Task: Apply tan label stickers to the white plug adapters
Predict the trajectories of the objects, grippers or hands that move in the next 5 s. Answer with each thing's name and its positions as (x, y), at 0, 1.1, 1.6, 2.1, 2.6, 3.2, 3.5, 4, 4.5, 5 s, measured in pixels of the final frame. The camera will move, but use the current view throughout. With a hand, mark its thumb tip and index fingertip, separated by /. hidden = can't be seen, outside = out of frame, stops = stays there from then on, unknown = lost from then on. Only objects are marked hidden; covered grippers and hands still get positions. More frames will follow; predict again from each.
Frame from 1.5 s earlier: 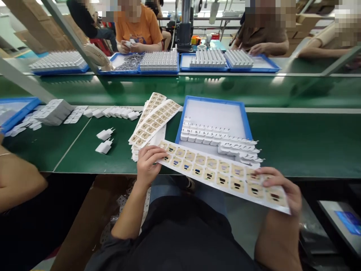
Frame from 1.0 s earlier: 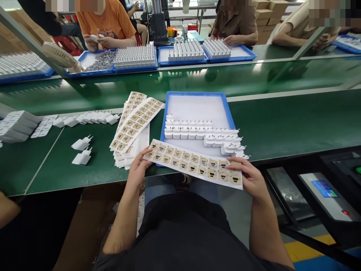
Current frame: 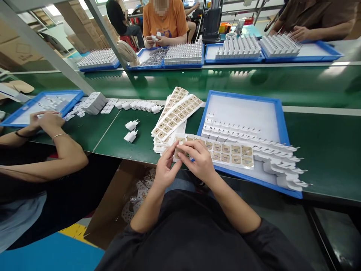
sheet of tan label stickers: (214, 152) (206, 150) (200, 149) (209, 151) (222, 155) (234, 160) (244, 140) (253, 126) (251, 122) (242, 126)
tan label sticker: (247, 161) (254, 161) (248, 162) (243, 163) (274, 161) (312, 161) (327, 159) (322, 143) (314, 135) (330, 151)
left hand: (181, 158)/(178, 141) (174, 131)/(175, 126) (261, 156)/(264, 144) (179, 137)/(175, 129) (185, 144)/(184, 133) (196, 159)/(191, 148) (196, 133)/(188, 133) (208, 115)/(203, 114) (211, 116)/(205, 115) (208, 116)/(205, 101)
right hand: (180, 152)/(176, 147) (230, 174)/(230, 175) (276, 200)/(279, 202) (252, 167)/(250, 168) (291, 165)/(287, 165) (329, 157)/(326, 161) (347, 157)/(343, 159) (336, 140)/(338, 142) (325, 132)/(327, 134) (346, 150)/(345, 153)

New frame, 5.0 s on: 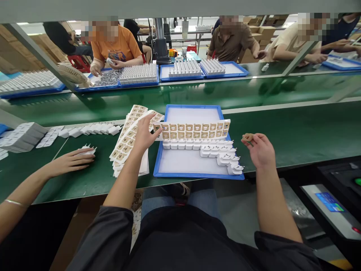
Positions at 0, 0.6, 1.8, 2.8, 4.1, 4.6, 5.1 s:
tan label sticker: (248, 138) (255, 170) (179, 184) (180, 188) (179, 175) (177, 176) (174, 176)
white plug adapter: (204, 151) hidden (177, 173) (176, 173) (174, 176) (172, 176) (170, 176)
left hand: (162, 128)/(156, 115) (224, 166)/(229, 156) (175, 182)/(175, 166) (180, 182)/(176, 165) (181, 185)/(176, 168) (180, 185)/(176, 169) (177, 185)/(169, 171)
right hand: (254, 135)/(255, 137) (263, 170)/(265, 171) (182, 176)/(184, 177) (183, 179)/(184, 179) (183, 169)/(185, 170) (179, 171)/(183, 170) (180, 169)/(179, 165)

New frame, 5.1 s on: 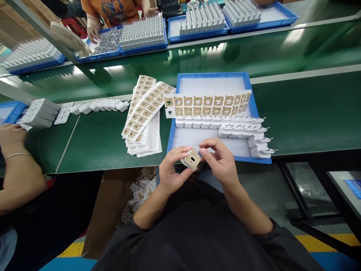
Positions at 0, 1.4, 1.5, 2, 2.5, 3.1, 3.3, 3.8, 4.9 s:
tan label sticker: (192, 159) (195, 163) (194, 163) (184, 172) hidden hidden hidden hidden hidden
white plug adapter: (188, 159) (191, 159) (190, 160) (167, 149) (91, 147) (85, 135) stops
tan label sticker: hidden hidden hidden hidden hidden (167, 101) (167, 101) hidden (173, 108)
left hand: (195, 168)/(187, 154) (196, 165)/(189, 162) (196, 166)/(185, 158) (172, 156)/(158, 144) (91, 146)/(76, 148) (110, 131)/(101, 126) (142, 127)/(141, 121) (167, 92)/(165, 100) (163, 96)/(165, 103)
right hand: (199, 152)/(198, 146) (198, 156)/(198, 157) (198, 156)/(196, 156) (189, 165)/(188, 166) (148, 199)/(141, 196) (159, 178)/(153, 179) (159, 176)/(152, 177) (171, 100)/(167, 98) (176, 111)/(177, 112)

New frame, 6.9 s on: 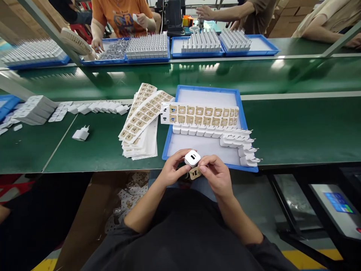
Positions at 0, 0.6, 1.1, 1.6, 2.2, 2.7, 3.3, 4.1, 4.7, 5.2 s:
tan label sticker: (195, 172) (196, 168) (195, 161) (194, 160) (192, 161) (190, 160) (187, 159) (189, 163) (182, 161) hidden
white plug adapter: (192, 158) (192, 159) (189, 161) (188, 161) (187, 161) (185, 160) (185, 156) (185, 154) (181, 157) (102, 147)
left hand: (190, 167)/(192, 153) (192, 168)/(191, 152) (194, 168)/(191, 154) (193, 168)/(191, 154) (192, 167)/(190, 154) (190, 166)/(189, 154) (189, 165)/(183, 154) (189, 164)/(187, 163) (183, 163)/(177, 154) (107, 149)/(93, 143)
right hand: (201, 166)/(202, 167) (201, 162)/(201, 163) (201, 156)/(202, 157) (200, 156)/(201, 157) (196, 157)/(199, 156) (193, 157)/(196, 154) (192, 158)/(190, 153) (191, 158)/(192, 157) (187, 163)/(185, 163) (138, 191)/(134, 192)

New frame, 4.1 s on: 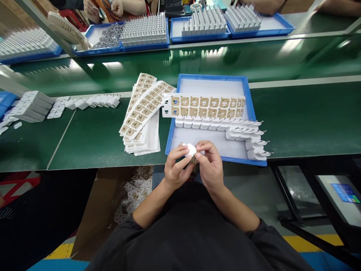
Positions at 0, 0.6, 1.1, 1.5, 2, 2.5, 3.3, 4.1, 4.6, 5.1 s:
tan label sticker: (194, 159) (187, 157) hidden hidden hidden hidden hidden hidden hidden hidden
white plug adapter: (190, 150) (186, 153) (103, 143) (94, 128) stops
tan label sticker: hidden hidden hidden hidden hidden hidden (179, 106) (214, 169) (239, 173) (201, 168)
white plug adapter: hidden hidden hidden hidden hidden hidden hidden hidden (227, 136) (196, 155)
left hand: (195, 160)/(193, 160) (188, 159)/(181, 150) (108, 145)/(93, 140) (99, 131)/(89, 129) (168, 91)/(168, 90) (170, 99)/(169, 93) (172, 97)/(171, 92) (216, 140)/(222, 131) (228, 142)/(228, 135) (191, 160)/(191, 147)
right hand: (196, 153)/(198, 152) (192, 159)/(190, 159) (143, 186)/(139, 186) (146, 192)/(141, 192) (178, 97)/(173, 94) (176, 98)/(175, 101) (182, 103)/(180, 105) (221, 167)/(220, 168) (240, 176)/(239, 177) (208, 163)/(209, 164)

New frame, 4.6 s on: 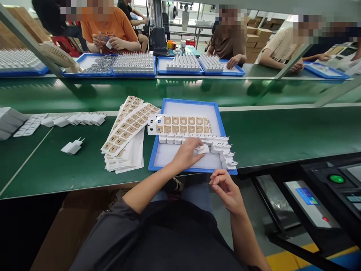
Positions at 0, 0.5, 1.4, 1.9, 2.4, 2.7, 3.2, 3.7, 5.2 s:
tan label sticker: (213, 181) (179, 177) (175, 172) (174, 173) (173, 173) (171, 173) (167, 171) (167, 171) hidden
white plug adapter: (202, 149) (175, 167) (171, 172) (169, 173) (168, 173) (167, 174) (164, 172) (165, 167) (93, 158)
left hand: (204, 154)/(203, 148) (171, 171)/(172, 160) (178, 178)/(174, 163) (178, 179)/(173, 164) (177, 179)/(173, 165) (176, 177)/(172, 165) (172, 176)/(166, 164) (170, 173)/(165, 165) (98, 160)/(83, 155)
right hand: (214, 183)/(213, 184) (184, 171)/(186, 173) (180, 168)/(181, 168) (179, 167)/(181, 168) (177, 168)/(179, 168) (174, 169)/(177, 168) (171, 166)/(169, 164) (167, 169)/(168, 164) (123, 211)/(118, 210)

